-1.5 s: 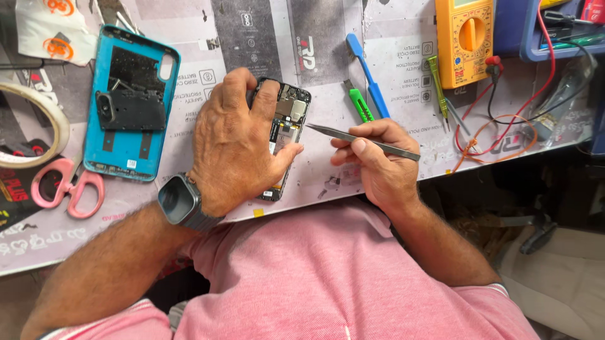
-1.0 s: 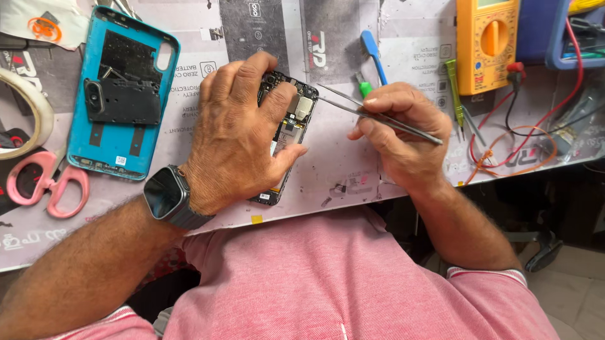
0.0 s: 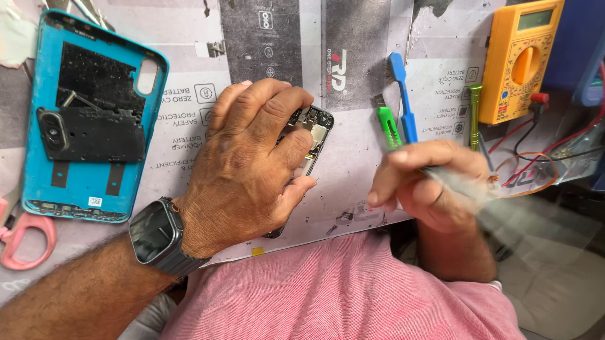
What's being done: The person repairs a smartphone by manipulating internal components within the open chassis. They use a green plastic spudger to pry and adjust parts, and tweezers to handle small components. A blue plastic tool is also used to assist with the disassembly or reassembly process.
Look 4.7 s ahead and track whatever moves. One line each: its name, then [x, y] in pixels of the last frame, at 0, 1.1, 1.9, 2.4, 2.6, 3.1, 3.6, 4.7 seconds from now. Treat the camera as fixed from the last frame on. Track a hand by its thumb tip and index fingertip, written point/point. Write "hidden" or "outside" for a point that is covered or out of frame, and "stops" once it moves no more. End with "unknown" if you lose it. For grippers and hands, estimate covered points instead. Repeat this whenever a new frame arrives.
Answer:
opened smartphone chassis: [304, 162] [303, 164] [288, 177] [287, 183] [291, 181] [305, 189] [318, 173] [315, 167]
metal tweezers: [482, 203] [393, 150] [378, 83] stops
left hand: [312, 186]/[311, 137] [311, 187]/[307, 138] [286, 251]/[281, 182] [264, 261]/[255, 201] [282, 266]/[268, 199] [326, 154]/[315, 92] [317, 143]/[299, 99] [315, 156]/[289, 118]
right hand: [412, 181]/[401, 146] [360, 153]/[388, 136] [332, 140]/[331, 113] [331, 141]/[339, 123] [335, 130]/[334, 120] [360, 126]/[348, 109] [360, 154]/[340, 117] [344, 158]/[334, 127]

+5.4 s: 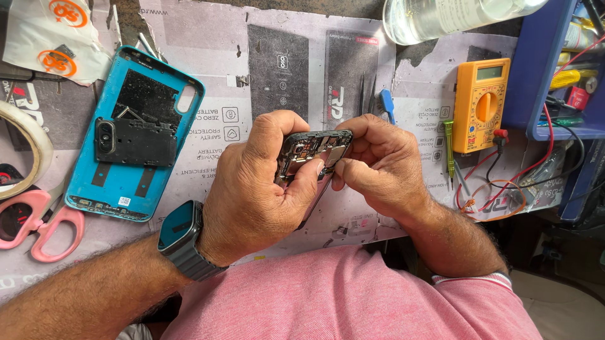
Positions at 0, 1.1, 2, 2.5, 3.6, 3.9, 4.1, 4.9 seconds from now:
opened smartphone chassis: [318, 174] [319, 175] [318, 165] [316, 173] [301, 175] [300, 172] [300, 172] [318, 176]
left hand: [320, 161]/[303, 127] [320, 163]/[300, 129] [323, 165]/[306, 129] [318, 158]/[299, 129] [315, 140]/[301, 109] [320, 141]/[305, 110] [318, 142]/[304, 110] [334, 164]/[316, 133]
right hand: [341, 166]/[333, 141] [345, 167]/[334, 144] [346, 165]/[339, 145] [347, 169]/[333, 146] [348, 168]/[333, 138] [346, 167]/[334, 138] [349, 169]/[337, 138] [351, 167]/[346, 155]

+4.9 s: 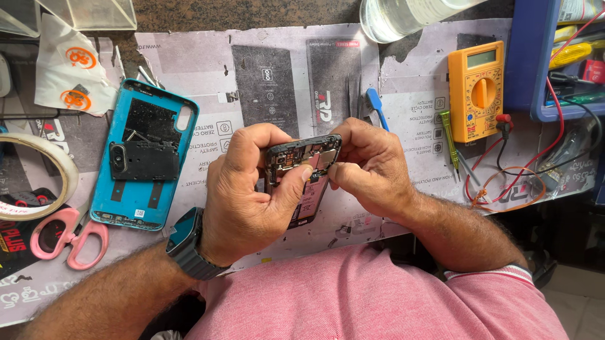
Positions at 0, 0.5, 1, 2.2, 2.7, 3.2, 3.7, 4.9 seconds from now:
opened smartphone chassis: [308, 181] [306, 179] [308, 179] [296, 182] [291, 189] [280, 184] [280, 184] [290, 206]
black motherboard cover plate: [145, 161] [145, 161] [145, 161] [145, 161] [145, 161] [139, 165] [148, 167] [307, 175]
left hand: [307, 167]/[284, 140] [308, 168]/[284, 142] [307, 164]/[284, 138] [294, 179]/[275, 157] [274, 186]/[242, 166] [109, 211]/[123, 170] [129, 216]/[132, 177] [275, 198]/[275, 168]
right hand: [336, 170]/[328, 159] [336, 168]/[323, 156] [337, 168]/[324, 156] [379, 191]/[389, 170] [358, 156]/[360, 143] [354, 190]/[349, 178] [351, 190]/[348, 177] [331, 203]/[334, 175]

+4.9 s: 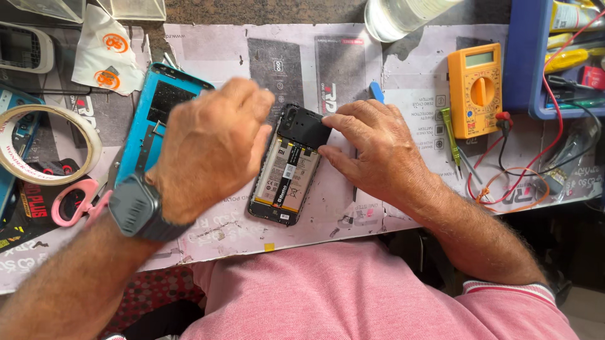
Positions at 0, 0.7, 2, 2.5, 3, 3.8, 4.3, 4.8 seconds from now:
opened smartphone chassis: [289, 164] [301, 167] stops
lime-green precision screwdriver: [452, 141] [452, 141] [452, 141] [452, 141] [391, 143] [240, 148] [145, 128] [167, 125]
left hand: [272, 135]/[272, 103] [293, 203]/[274, 158] [145, 64]/[145, 67] unknown
right hand: [325, 153]/[327, 122] [315, 147]/[320, 113] [436, 156]/[439, 144] [529, 147]/[538, 140] [473, 143]/[492, 133] [244, 160]/[246, 127] [155, 127]/[149, 102] [182, 125]/[178, 97]

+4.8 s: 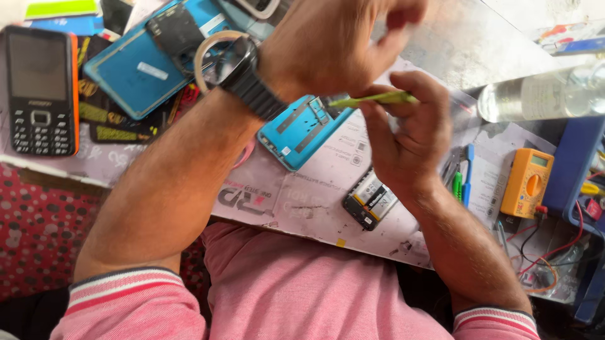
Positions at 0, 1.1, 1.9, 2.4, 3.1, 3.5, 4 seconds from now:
lime-green precision screwdriver: [372, 99] [478, 139] [474, 158] [469, 153] [477, 165] [469, 157] [466, 154]
left hand: [393, 46]/[401, 35] [396, 139]/[394, 132] [403, 147]/[397, 138] [401, 145]/[393, 137] [388, 178]/[410, 145] [376, 177]/[402, 146] [379, 195]/[393, 149]
right hand: [370, 104]/[400, 84] [476, 145]/[522, 129] [476, 167]/[526, 153] [468, 159]/[516, 149] [471, 172]/[518, 161] [463, 165]/[504, 154] [464, 161]/[506, 147]

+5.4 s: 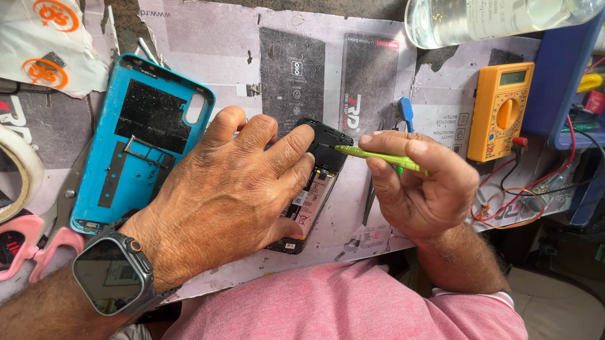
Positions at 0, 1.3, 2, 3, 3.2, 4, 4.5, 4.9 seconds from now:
opened smartphone chassis: [312, 188] [310, 190] [310, 190] [314, 188] [313, 187] [299, 176] stops
lime-green precision screwdriver: [383, 158] [360, 168] [360, 164] hidden hidden [465, 173] [285, 266] [199, 241]
left hand: [299, 240]/[300, 161] [295, 240]/[304, 162] [300, 241]/[310, 161] [299, 239]/[307, 162] [300, 240]/[312, 162] [292, 302]/[247, 263] outside [101, 277]/[57, 285]
right hand: [374, 163]/[411, 137] [357, 173]/[366, 152] [354, 169]/[374, 142] [358, 167]/[363, 154] [357, 168]/[366, 155] [463, 188]/[470, 198] [299, 268]/[297, 280] [200, 284]/[197, 278]

